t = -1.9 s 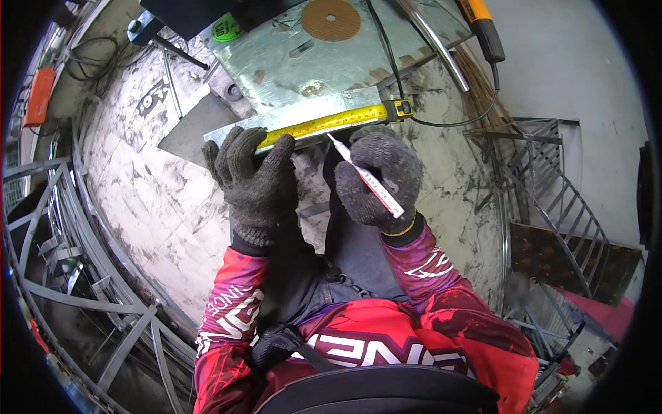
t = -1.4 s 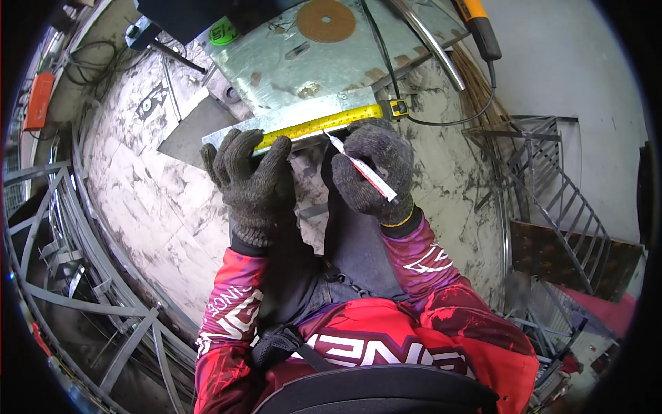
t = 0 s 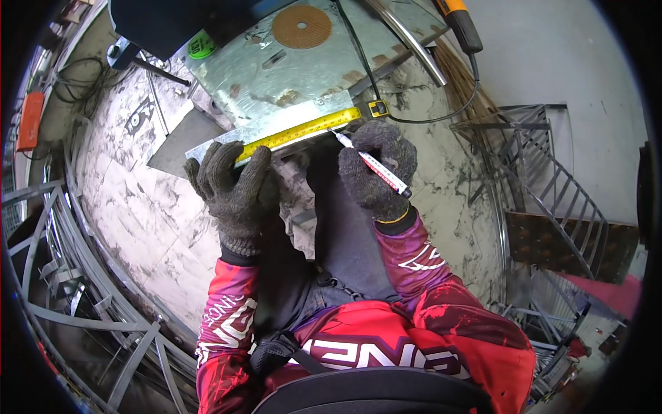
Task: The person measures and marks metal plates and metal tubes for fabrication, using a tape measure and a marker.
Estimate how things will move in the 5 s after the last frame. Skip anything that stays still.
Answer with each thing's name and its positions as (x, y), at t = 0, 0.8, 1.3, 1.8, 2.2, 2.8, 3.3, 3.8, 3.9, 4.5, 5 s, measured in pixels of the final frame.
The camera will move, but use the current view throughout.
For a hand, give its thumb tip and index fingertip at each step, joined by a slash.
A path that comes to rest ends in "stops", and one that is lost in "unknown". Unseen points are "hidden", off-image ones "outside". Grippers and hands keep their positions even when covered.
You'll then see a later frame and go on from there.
white and red marker pen: (379, 169) (389, 165) (398, 162) (403, 155) (405, 156) (407, 156) (409, 145) (389, 105) (389, 105) (395, 111) (396, 116)
right hand: (341, 148)/(354, 143) (351, 140)/(366, 135) (360, 136)/(375, 134) (365, 132)/(380, 131) (371, 130)/(382, 130) (372, 129)/(383, 130) (387, 113)/(392, 106) (357, 106)/(359, 84) (354, 107)/(358, 86) (357, 107)/(365, 80) (364, 106)/(370, 84)

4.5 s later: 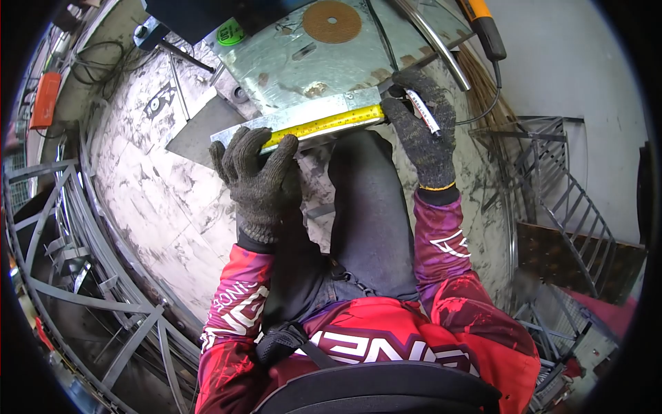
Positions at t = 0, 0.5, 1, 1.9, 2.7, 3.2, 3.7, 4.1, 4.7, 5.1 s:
white and red marker pen: (421, 111) (422, 116) (427, 123) (411, 118) (425, 108) (427, 109) (403, 125) (403, 124) (409, 122) (457, 132)
yellow and black tape measure: (337, 121) (341, 120) (347, 119) (345, 120) (354, 119) (354, 119) (336, 121) stops
right hand: (385, 104)/(394, 78) (391, 104)/(398, 83) (404, 107)/(411, 91) (390, 123)/(387, 95) (428, 110)/(412, 100) (427, 110)/(409, 102) (384, 124)/(384, 98) (386, 126)/(390, 95) (393, 122)/(392, 91) (423, 109)/(423, 95)

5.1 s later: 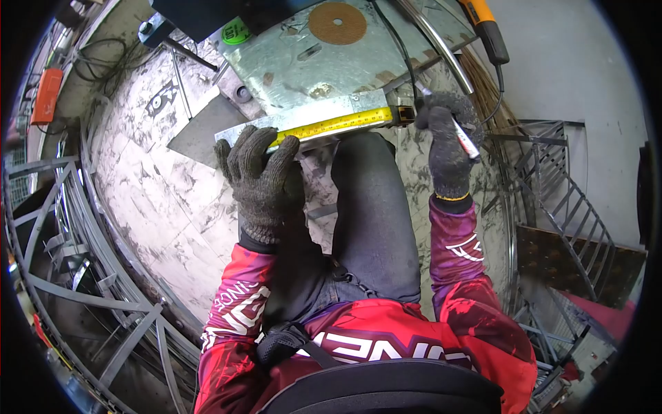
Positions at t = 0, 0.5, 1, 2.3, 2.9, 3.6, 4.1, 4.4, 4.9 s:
white and red marker pen: (460, 135) (367, 153) (369, 173) (365, 180) (365, 181) (363, 180) (365, 181) (442, 150) (422, 124)
yellow and black tape measure: (345, 122) (312, 131) (327, 129) hidden (329, 130) (329, 130) (328, 130) (343, 121) (363, 114)
right hand: (427, 112)/(427, 98) (323, 150)/(331, 128) (316, 169)/(322, 151) (318, 167)/(319, 153) (317, 171)/(315, 153) (317, 168)/(318, 153) (321, 166)/(322, 152) (408, 110)/(411, 93) (398, 129)/(405, 99)

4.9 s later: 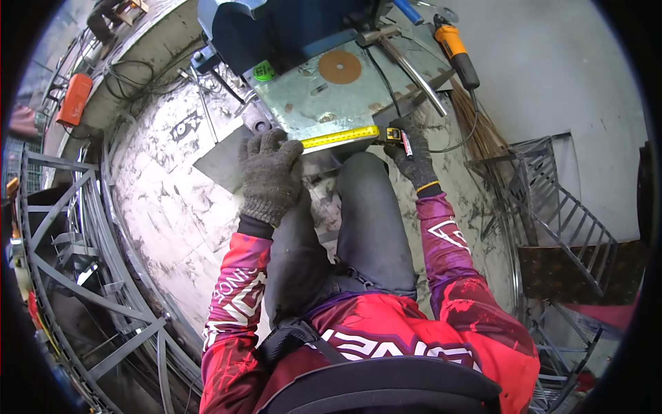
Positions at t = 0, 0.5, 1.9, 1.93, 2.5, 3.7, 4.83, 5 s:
white and red marker pen: (407, 144) (410, 118) (340, 147) (341, 147) (351, 150) (352, 149) (345, 147) (346, 153)
yellow and black tape measure: (357, 135) (380, 111) (360, 87) stops
galvanized metal plate: (316, 131) (316, 131) (297, 148) (298, 149) (322, 163) (327, 173) (307, 145) (307, 147)
long shiny steel tube: hidden hidden (211, 90) (211, 90) (243, 93) (261, 79) (48, 122) (26, 141)
left hand: (296, 157)/(297, 146) (319, 124)/(336, 91) (281, 171)/(265, 134) (269, 164)/(255, 131) (236, 109)/(234, 110) (252, 92)/(245, 90) unknown
right hand: (387, 150)/(391, 125) (406, 115)/(393, 87) (322, 151)/(323, 125) (322, 151)/(323, 125) (344, 152)/(337, 130) (351, 148)/(338, 137) (337, 143)/(330, 126) (335, 149)/(329, 127)

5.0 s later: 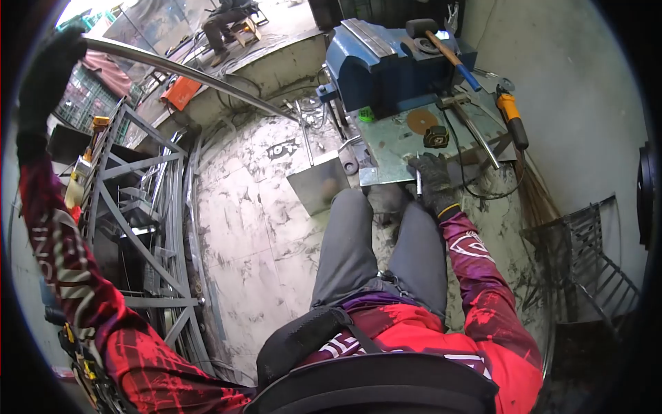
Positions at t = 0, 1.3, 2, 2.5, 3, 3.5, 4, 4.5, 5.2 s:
white and red marker pen: (419, 182) (367, 216) (370, 277) (372, 269) (372, 254) (376, 260) (377, 267) (384, 273) (377, 263)
long shiny steel tube: (191, 75) (330, 199) (340, 195) (337, 180) (342, 185) (344, 187) (342, 179) (335, 180) (339, 193)
left hand: (79, 48)/(77, 33) (319, 139)/(319, 145) (345, 151)/(344, 154) (346, 159)/(347, 165) (349, 163)/(350, 166) (350, 164)/(349, 165) (343, 164)/(341, 164) (331, 160)/(329, 159) (340, 166)/(337, 155)
right hand: (411, 178)/(410, 160) (350, 217)/(350, 209) (354, 271)/(344, 254) (352, 265)/(343, 245) (355, 242)/(345, 228) (353, 254)/(346, 235) (354, 260)/(351, 243) (368, 268)/(359, 252) (357, 255)/(347, 236)

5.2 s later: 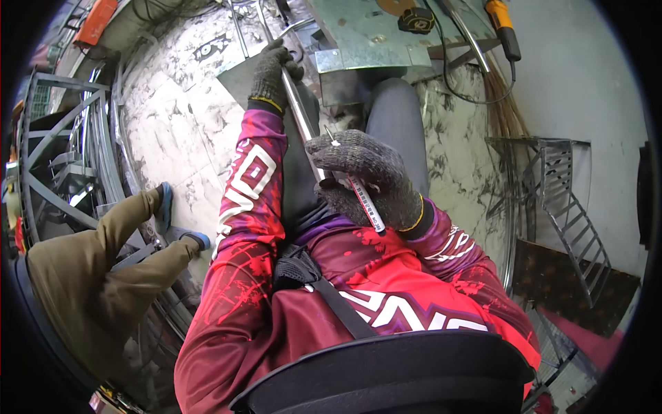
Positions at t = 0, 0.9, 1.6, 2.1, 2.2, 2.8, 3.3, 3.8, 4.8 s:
white and red marker pen: (362, 197) (425, 184) (413, 177) (404, 173) (404, 173) (394, 204) (364, 193) (365, 192) (356, 173)
long shiny steel tube: (290, 88) (291, 87) (293, 88) (293, 90) (292, 90) (298, 89) (300, 77) (306, 79) (306, 70)
left hand: (285, 52)/(279, 40) (288, 49)/(288, 47) (290, 49)/(291, 49) (290, 52)/(291, 48) (291, 52)/(292, 47) (293, 49)/(291, 51) (299, 52)/(298, 54) (305, 51)/(304, 56) (309, 52)/(310, 58)
right hand: (328, 183)/(313, 160) (355, 181)/(341, 151) (344, 181)/(344, 158) (337, 189)/(333, 169) (338, 191)/(334, 170) (324, 185)/(322, 169) (309, 163)/(313, 155) (305, 159)/(314, 148) (299, 137)/(308, 119)

